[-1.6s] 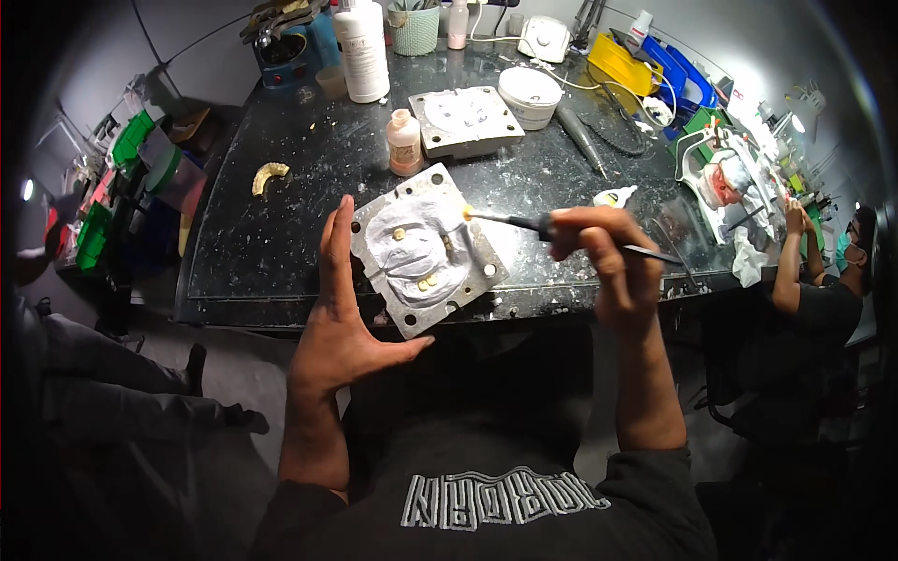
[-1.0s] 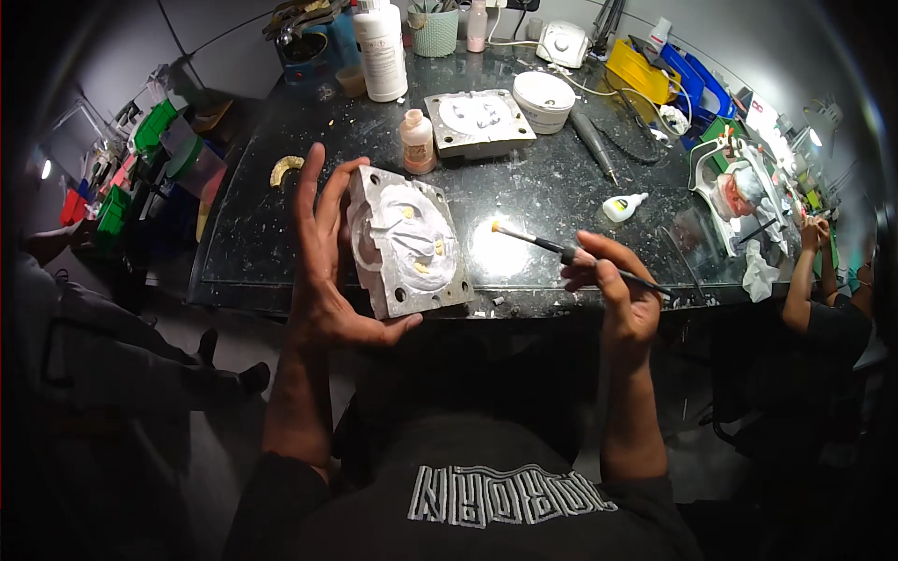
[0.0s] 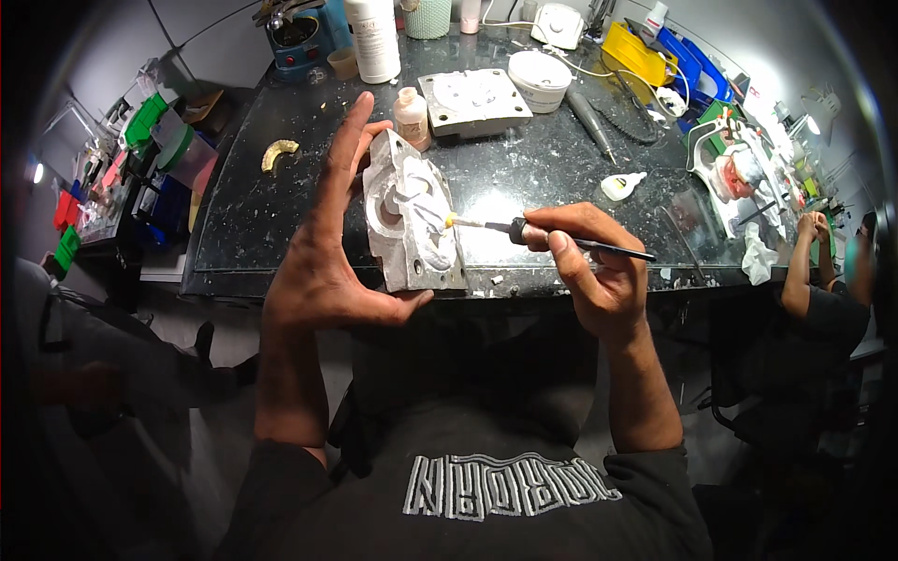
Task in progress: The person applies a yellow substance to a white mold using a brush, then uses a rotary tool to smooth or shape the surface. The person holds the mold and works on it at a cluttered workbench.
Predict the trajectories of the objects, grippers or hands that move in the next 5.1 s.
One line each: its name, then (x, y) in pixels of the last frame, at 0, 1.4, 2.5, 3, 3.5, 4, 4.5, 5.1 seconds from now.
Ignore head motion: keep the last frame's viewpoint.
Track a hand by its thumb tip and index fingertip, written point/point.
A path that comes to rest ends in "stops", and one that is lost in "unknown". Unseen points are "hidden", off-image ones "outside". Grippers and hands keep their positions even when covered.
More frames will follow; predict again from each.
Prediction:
square metal flask with white plaster mold: (417, 215) (417, 223) (410, 235) (407, 239) (411, 245) (410, 225) (411, 222) (415, 220)
black-handled brush with yellow tip: (547, 237) (532, 295) (534, 258) (530, 293) (535, 302) (541, 281) (526, 249) (523, 276)
left hand: (416, 299)/(366, 104) (412, 305)/(379, 116) (394, 317)/(344, 168) (405, 324)/(330, 196) (427, 328)/(365, 254) (424, 319)/(399, 281) (419, 300)/(414, 282) (420, 296)/(413, 279)
right hand: (551, 238)/(533, 218) (542, 304)/(524, 279) (543, 270)/(526, 239) (522, 295)/(501, 269) (522, 299)/(512, 276) (525, 269)/(516, 264) (499, 245)/(505, 246) (501, 266)/(490, 261)

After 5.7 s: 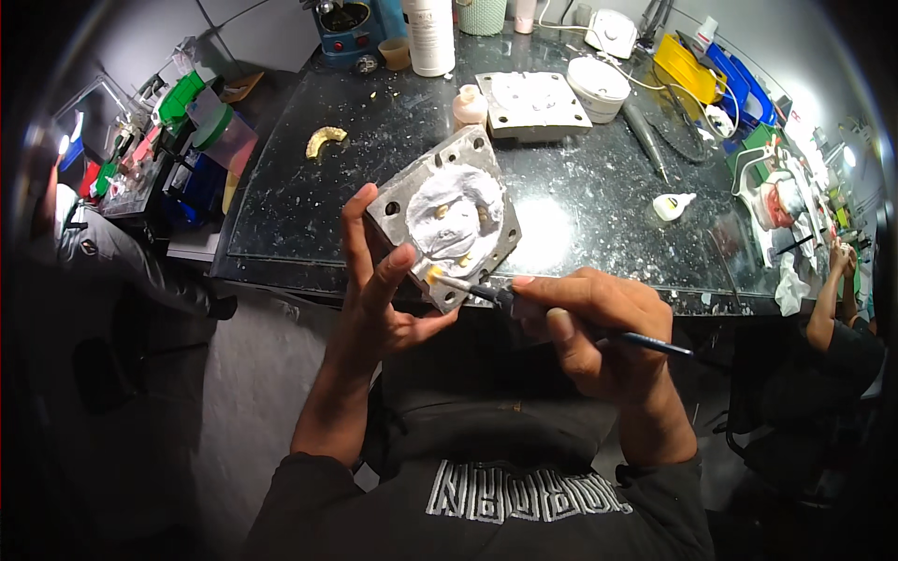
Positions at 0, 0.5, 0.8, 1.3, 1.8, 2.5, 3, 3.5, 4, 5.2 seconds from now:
square metal flask with white plaster mold: (450, 217) (446, 213) (443, 215) (441, 214) (444, 213) (448, 216) (442, 225) (448, 226) (426, 223) (403, 264)
black-handled brush with yellow tip: (553, 314) (561, 273) (578, 266) (575, 274) (574, 260) (575, 222) (546, 27) (486, 8) outside hidden
left hand: (466, 305)/(410, 242) (466, 294)/(400, 239) (462, 293)/(397, 241) (460, 295)/(388, 230) (459, 295)/(391, 233) (468, 308)/(402, 240) (470, 306)/(360, 200) (456, 312)/(365, 173) (344, 183)/(367, 171) (312, 233)/(356, 213)
right hand: (529, 316)/(514, 278) (564, 267)/(546, 242) (586, 263)/(564, 240) (572, 268)/(555, 246) (568, 263)/(556, 233) (568, 211)/(543, 199) (541, 1)/(532, 32) (485, 8)/outside outside/(449, 2) (686, 326)/(695, 317)

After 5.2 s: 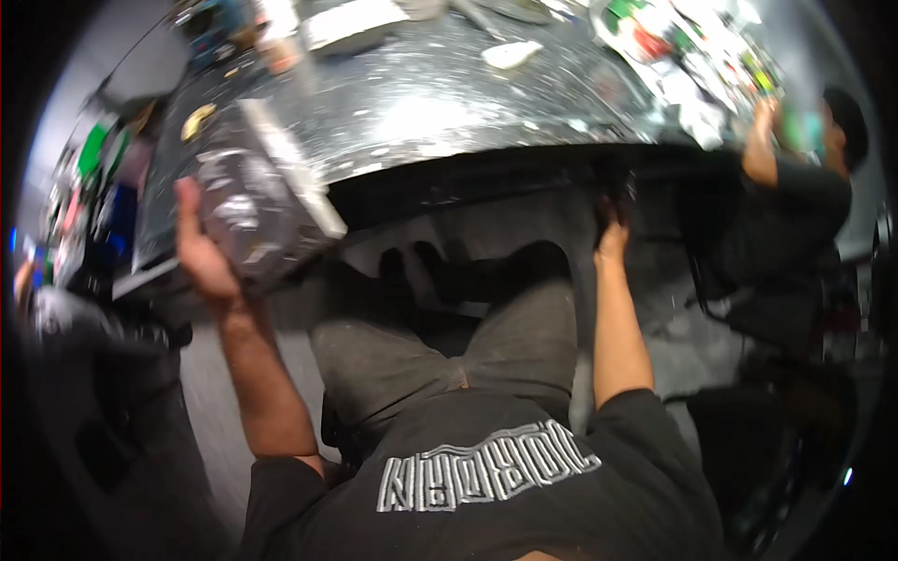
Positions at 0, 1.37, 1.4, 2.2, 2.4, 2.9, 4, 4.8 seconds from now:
square metal flask with white plaster mold: (262, 196) (366, 287) (368, 290) (363, 291) (347, 294) (317, 323) (328, 316) (329, 314)
metal air blow gun with thin nozzle and hose: (619, 189) (429, 344) (431, 346) (434, 343) (442, 354) (396, 377) (392, 369) (394, 357)
left hand: (181, 193)/(213, 166) (330, 266)/(335, 271) (331, 266)/(335, 271) (319, 268)/(329, 274) (300, 278)/(313, 282) (276, 303)/(286, 307) (320, 309)/(294, 296) (319, 308)/(293, 294)
right hand: (606, 199)/(616, 190) (427, 361)/(432, 337) (427, 361)/(432, 337) (430, 360)/(432, 337) (436, 373)/(436, 349) (393, 390)/(391, 368) (391, 384)/(393, 361) (388, 371)/(394, 351)

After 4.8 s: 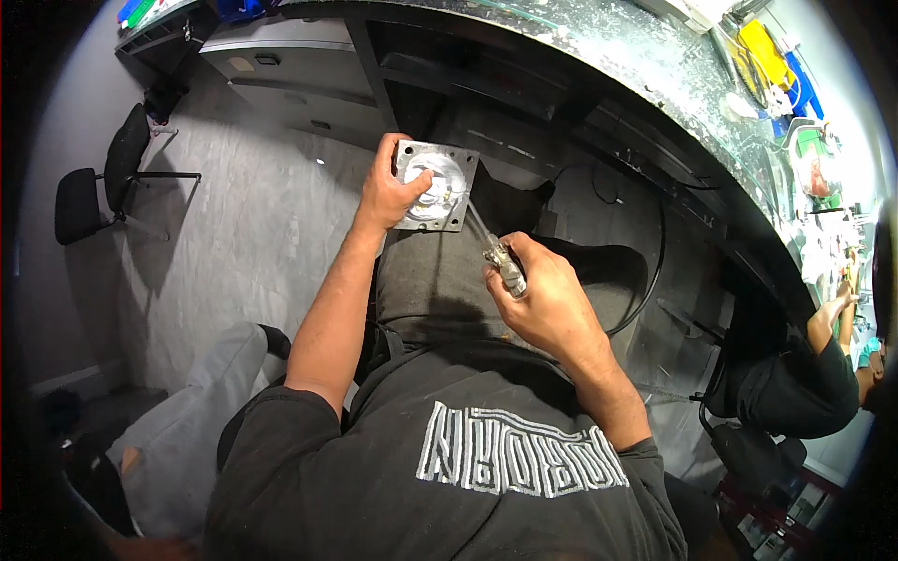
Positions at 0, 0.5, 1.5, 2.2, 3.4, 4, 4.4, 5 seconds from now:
metal air blow gun with thin nozzle and hose: (504, 264) (495, 254) (506, 219) (492, 211) (504, 215) (493, 223) stops
left hand: (431, 174)/(412, 145) (431, 174)/(413, 147) (430, 178)/(412, 148) (440, 178)/(417, 143) (426, 172)/(408, 146) (425, 172)/(410, 151) (412, 167)/(409, 151) (408, 166)/(409, 151)
right hand: (491, 273)/(506, 258) (481, 263)/(496, 250) (486, 233)/(500, 220) (472, 229)/(489, 215) (489, 229)/(500, 217) (483, 234)/(494, 225) (478, 234)/(488, 222) (471, 235)/(485, 226)

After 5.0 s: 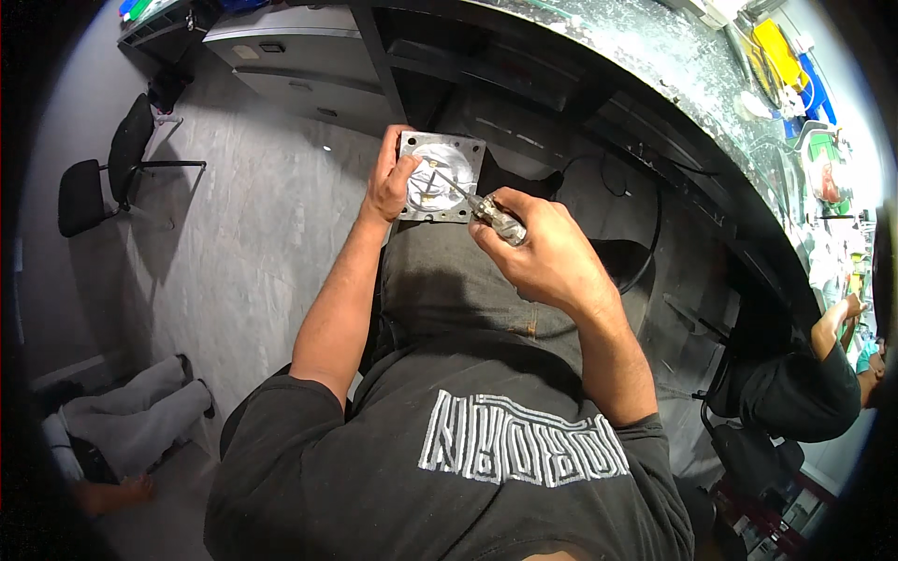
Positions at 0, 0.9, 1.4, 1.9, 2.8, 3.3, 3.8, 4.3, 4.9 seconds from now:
metal air blow gun with thin nozzle and hose: (495, 217) (479, 228) (480, 220) (478, 211) (491, 221) (511, 221) (508, 210) (493, 201) (512, 248)
left hand: (414, 155)/(417, 139) (408, 152)/(416, 140) (403, 148)/(415, 139) (403, 148)/(413, 139) (416, 154)/(414, 141) (431, 162)/(414, 141) (432, 162)/(413, 141) (433, 162)/(414, 141) (425, 194)/(416, 134)
right hand: (479, 228)/(493, 218) (462, 241)/(478, 226) (461, 233)/(476, 221) (466, 225)/(478, 211) (473, 229)/(486, 218) (495, 228)/(511, 218) (494, 218)/(508, 207) (478, 210)/(491, 197) (492, 255)/(505, 240)

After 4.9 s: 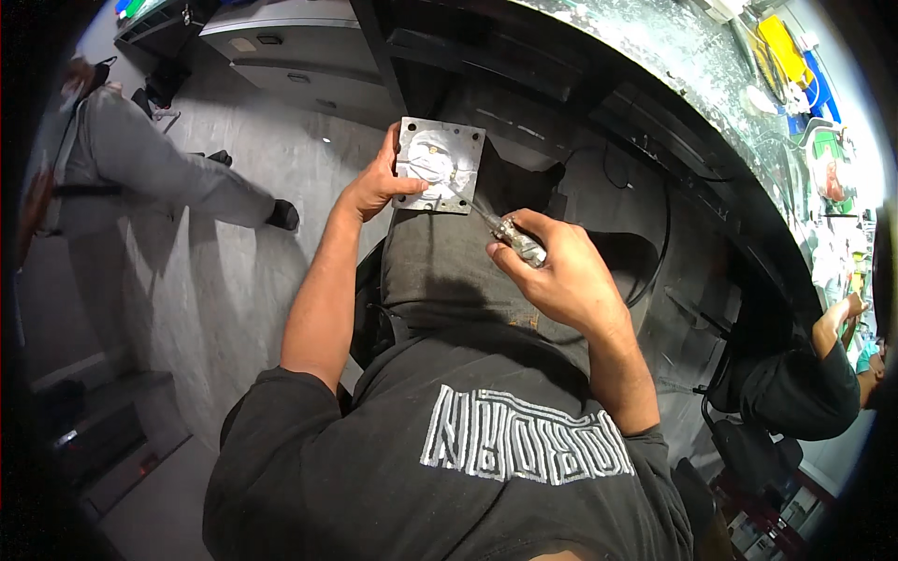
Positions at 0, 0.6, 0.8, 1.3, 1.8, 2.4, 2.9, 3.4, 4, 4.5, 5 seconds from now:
metal air blow gun with thin nozzle and hose: (516, 240) (503, 236) (499, 231) (490, 228) (487, 226) (483, 226) (481, 226) (480, 227) (479, 223) (478, 227) hidden
right hand: (496, 247)/(508, 231) (485, 245)/(499, 231) (482, 241)/(498, 225) (475, 239)/(491, 228) (473, 238)/(490, 226) (472, 237)/(488, 225) (468, 239)/(486, 227) (471, 237)/(488, 230) (463, 237)/(484, 219) (462, 239)/(483, 221) unknown

